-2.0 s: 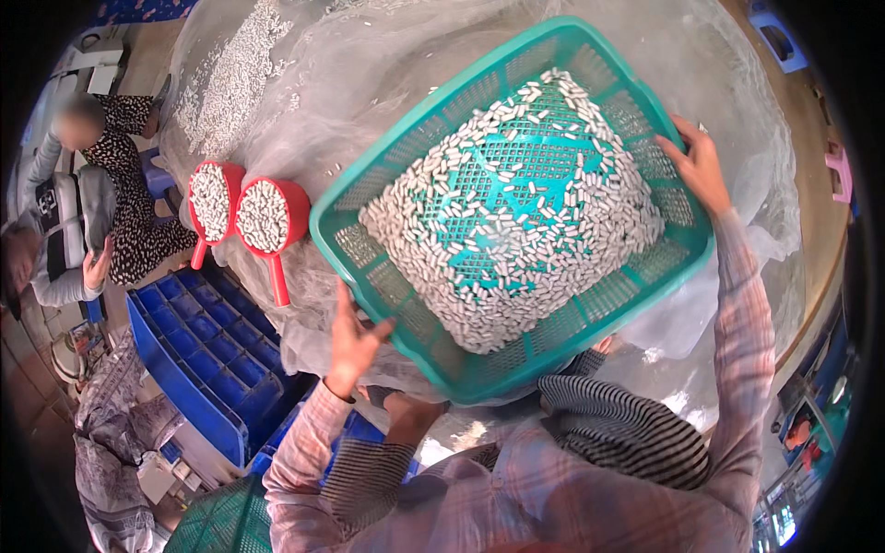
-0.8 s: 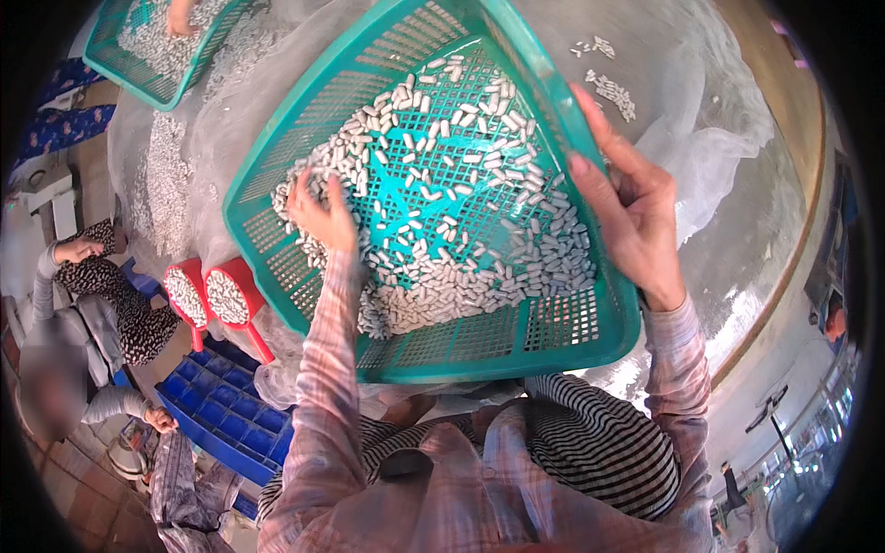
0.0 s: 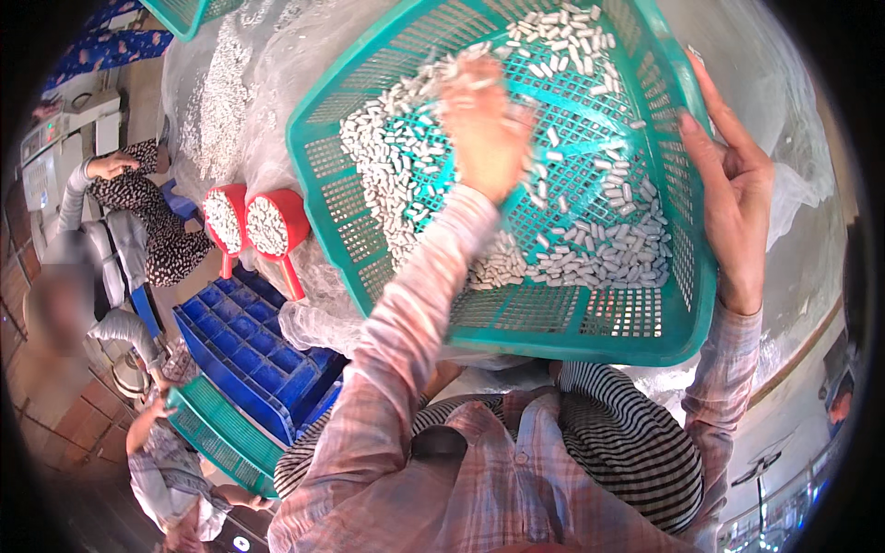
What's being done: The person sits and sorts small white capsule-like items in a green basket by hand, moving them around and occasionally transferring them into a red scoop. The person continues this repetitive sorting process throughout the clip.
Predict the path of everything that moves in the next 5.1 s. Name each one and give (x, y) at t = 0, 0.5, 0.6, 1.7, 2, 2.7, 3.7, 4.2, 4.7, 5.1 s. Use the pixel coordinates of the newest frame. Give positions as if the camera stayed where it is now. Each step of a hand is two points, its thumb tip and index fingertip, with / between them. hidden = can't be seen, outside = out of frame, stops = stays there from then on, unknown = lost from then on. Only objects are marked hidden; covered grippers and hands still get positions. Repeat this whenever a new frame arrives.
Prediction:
green plastic basket: (505, 166) (498, 169) (497, 165) (486, 180) (502, 184) (527, 186) (527, 172) (511, 184) (517, 189) (523, 175)
pile of white capsules: (498, 173) (499, 171) (496, 167) (525, 180) (526, 174) (534, 179) (533, 181) (513, 184) (524, 187) (521, 181)
left hand: (525, 119)/(492, 79) (400, 129)/(371, 119) (395, 101)/(373, 103) (316, 214)/(289, 171) (494, 142)/(451, 103) (566, 166)/(554, 110) (550, 289)/(576, 272) (649, 265)/(669, 219) (449, 100)/(434, 86) (636, 256)/(653, 233)
right hand: (687, 122)/(684, 67) (690, 141)/(695, 101) (688, 142)/(694, 107) (690, 149)/(697, 110) (679, 176)/(696, 130) (704, 161)/(712, 116) (707, 163)/(715, 119) (698, 145)/(702, 107) (711, 163)/(721, 119) (713, 159)/(726, 115)

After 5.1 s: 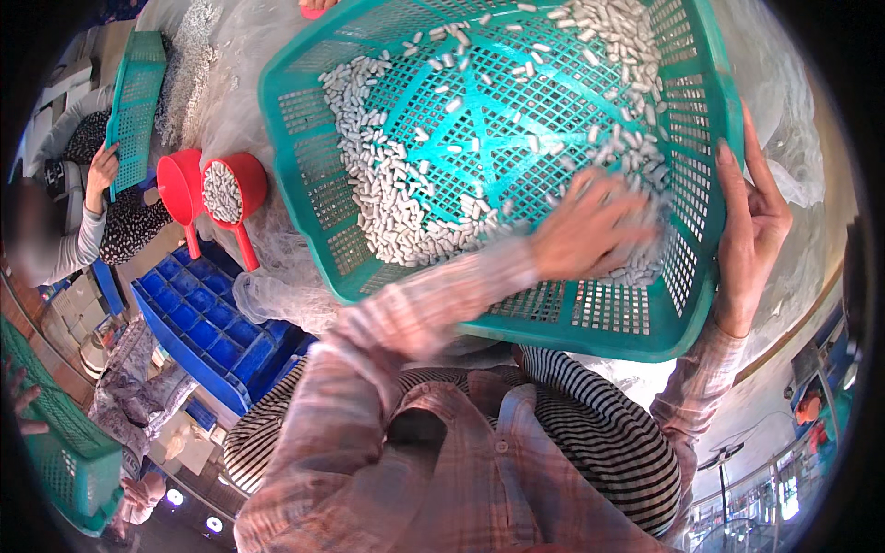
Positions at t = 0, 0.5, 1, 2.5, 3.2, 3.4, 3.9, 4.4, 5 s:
green plastic basket: (505, 145) (498, 153) (502, 157) (502, 158) (511, 151) (507, 157) (527, 164) (531, 167) (527, 158)
pile of white capsules: (498, 152) (498, 155) (497, 162) (503, 163) (520, 163) (513, 168) (501, 160) (536, 155) (526, 148)
left hand: (619, 243)/(640, 220) (621, 168)/(615, 114) (380, 106)/(359, 90) (374, 79)/(349, 76) (334, 160)/(284, 110) (309, 177)/(276, 139) (433, 204)/(395, 143) (580, 292)/(626, 264) (663, 226)/(688, 174)
right hand: (722, 154)/(739, 112) (719, 148)/(730, 104) (724, 162)/(736, 127) (721, 159)/(731, 125) (715, 160)/(726, 125) (736, 172)/(741, 143) (752, 191)/(763, 149) (749, 164)/(753, 120) (745, 158)/(753, 119)

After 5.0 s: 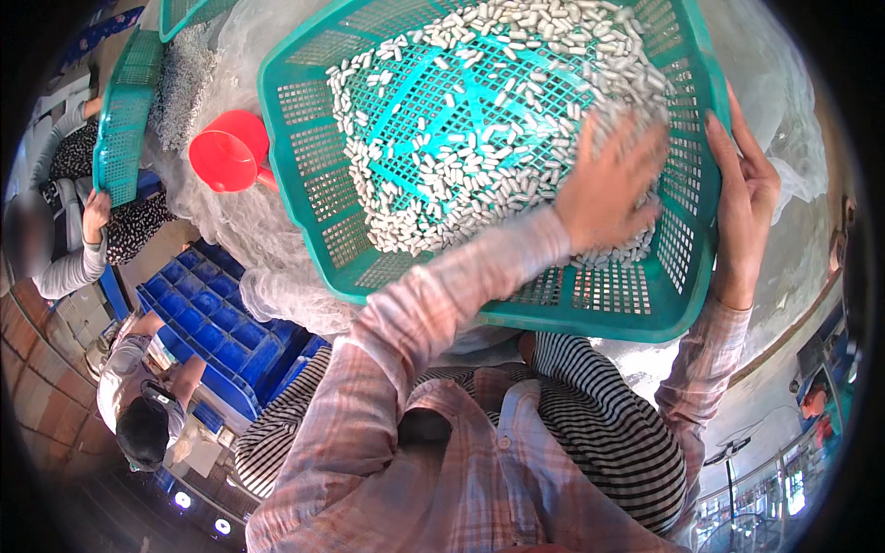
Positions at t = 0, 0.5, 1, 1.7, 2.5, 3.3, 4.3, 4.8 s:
green plastic basket: (501, 141) (506, 139) (515, 131) (479, 139) (485, 145) (482, 151) (330, 160) (358, 145)
pile of white capsules: (505, 135) (514, 138) (521, 142) (477, 145) (481, 149) (479, 156) (327, 168) (427, 133)
left hand: (645, 204)/(666, 150) (504, 80)/(472, 29) (435, 191)/(431, 148) (454, 213)/(473, 177) (401, 101)/(373, 79) (477, 89)/(450, 50) (237, 219)/(201, 158) (253, 206)/(224, 156)
right hand: (714, 123)/(721, 86) (712, 131)/(720, 93) (725, 142)/(735, 98) (700, 123)/(713, 83) (701, 138)/(711, 102) (699, 127)/(708, 94) (570, 78)/(579, 35) (344, 189)/(324, 151)

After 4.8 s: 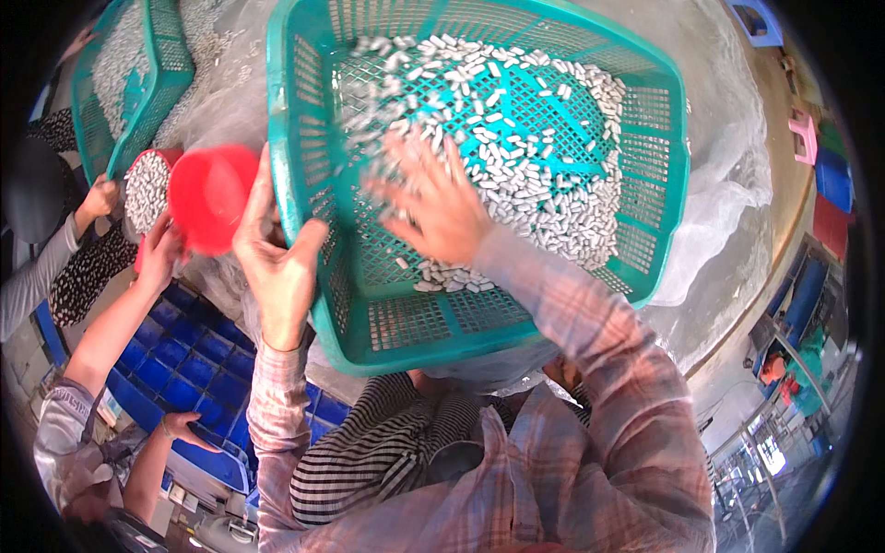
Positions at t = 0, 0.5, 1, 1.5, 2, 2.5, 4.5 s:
green plastic basket: (473, 169) (463, 172) (448, 173) (475, 161) (518, 168) (554, 164) (564, 172)
pile of white capsules: (505, 166) (487, 165) (475, 171) (478, 165) (531, 174) (477, 145) (525, 175)
left hand: (310, 230)/(266, 155) (315, 221)/(267, 147) (317, 232)/(267, 155) (312, 197)/(271, 143) (322, 225)/(285, 177) (599, 222)/(611, 162) (591, 122)/(576, 73)
right hand: (396, 218)/(380, 171) (411, 136)/(408, 84) (503, 139)/(512, 92) (601, 226)/(582, 203) (692, 228)/(710, 186) (719, 209)/(726, 173) (708, 210)/(723, 177)

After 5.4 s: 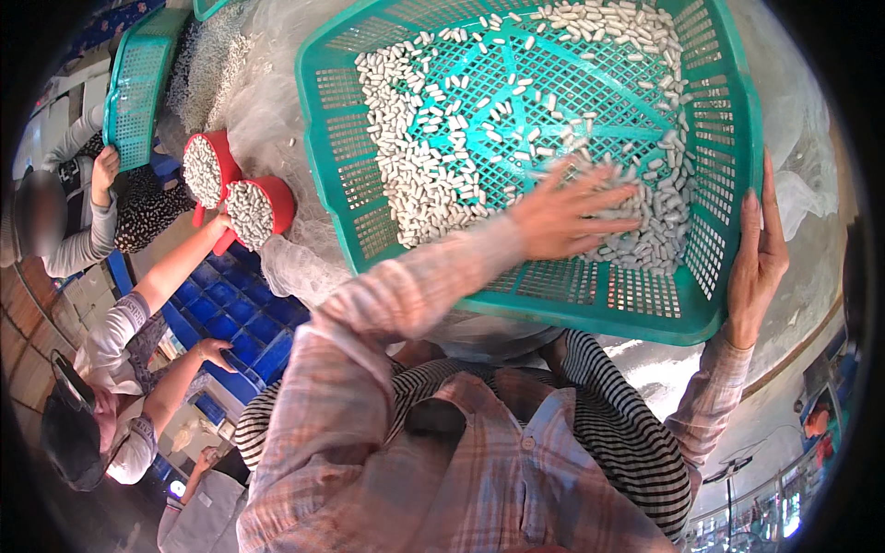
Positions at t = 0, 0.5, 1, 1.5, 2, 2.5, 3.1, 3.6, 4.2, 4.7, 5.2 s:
green plastic basket: (532, 141) (530, 143) (532, 151) (537, 149) (537, 148) (536, 146) (545, 150) (559, 152) (541, 152) (542, 152) (553, 151)
pile of white capsules: (523, 141) (523, 140) (519, 146) (528, 145) (531, 143) (530, 142) (529, 142) (557, 161) (516, 143) (514, 136) (521, 133)
left hand: (597, 249)/(635, 224) (658, 152)/(654, 87) (516, 88)/(485, 39) (507, 85)/(516, 64) (531, 48)/(527, 31) (520, 40)/(514, 35) (588, 54)/(579, 51) (638, 53)/outside (613, 251)/(654, 238) (468, 94)/(437, 56) (508, 213)/(528, 172)

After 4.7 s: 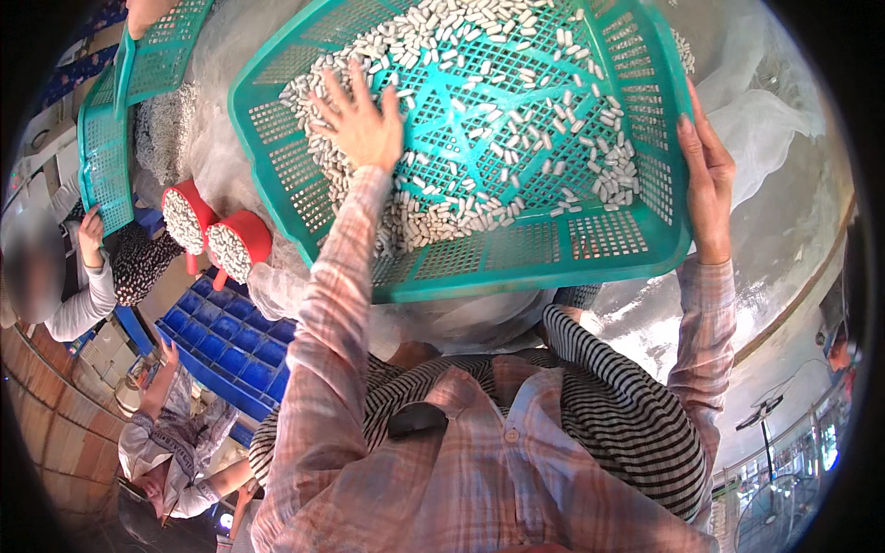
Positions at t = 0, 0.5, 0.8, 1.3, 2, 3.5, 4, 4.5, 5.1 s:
green plastic basket: (465, 127) (474, 123) (460, 123) (468, 125) (491, 126) (336, 182) (334, 186) (335, 189) (353, 179)
pile of white capsules: (449, 118) (455, 114) (445, 110) (457, 116) (467, 113) (428, 145) (422, 143) (409, 143) (436, 133)
left hand: (394, 89)/(357, 62) (460, 194)/(470, 150) (500, 68)/(455, 22) (562, 150)/(571, 140) (586, 131)/(587, 124) (270, 239)/(224, 194) (269, 235)/(227, 190) (259, 228)/(223, 185) (279, 219)/(237, 181)
right hand: (682, 118)/(682, 81) (676, 126)/(677, 89) (673, 120)/(675, 83) (665, 108)/(674, 107) (658, 114)/(665, 98) (379, 71)/(401, 27) (451, 128)/(439, 83) (424, 234)/(384, 221) (466, 126)/(464, 76)

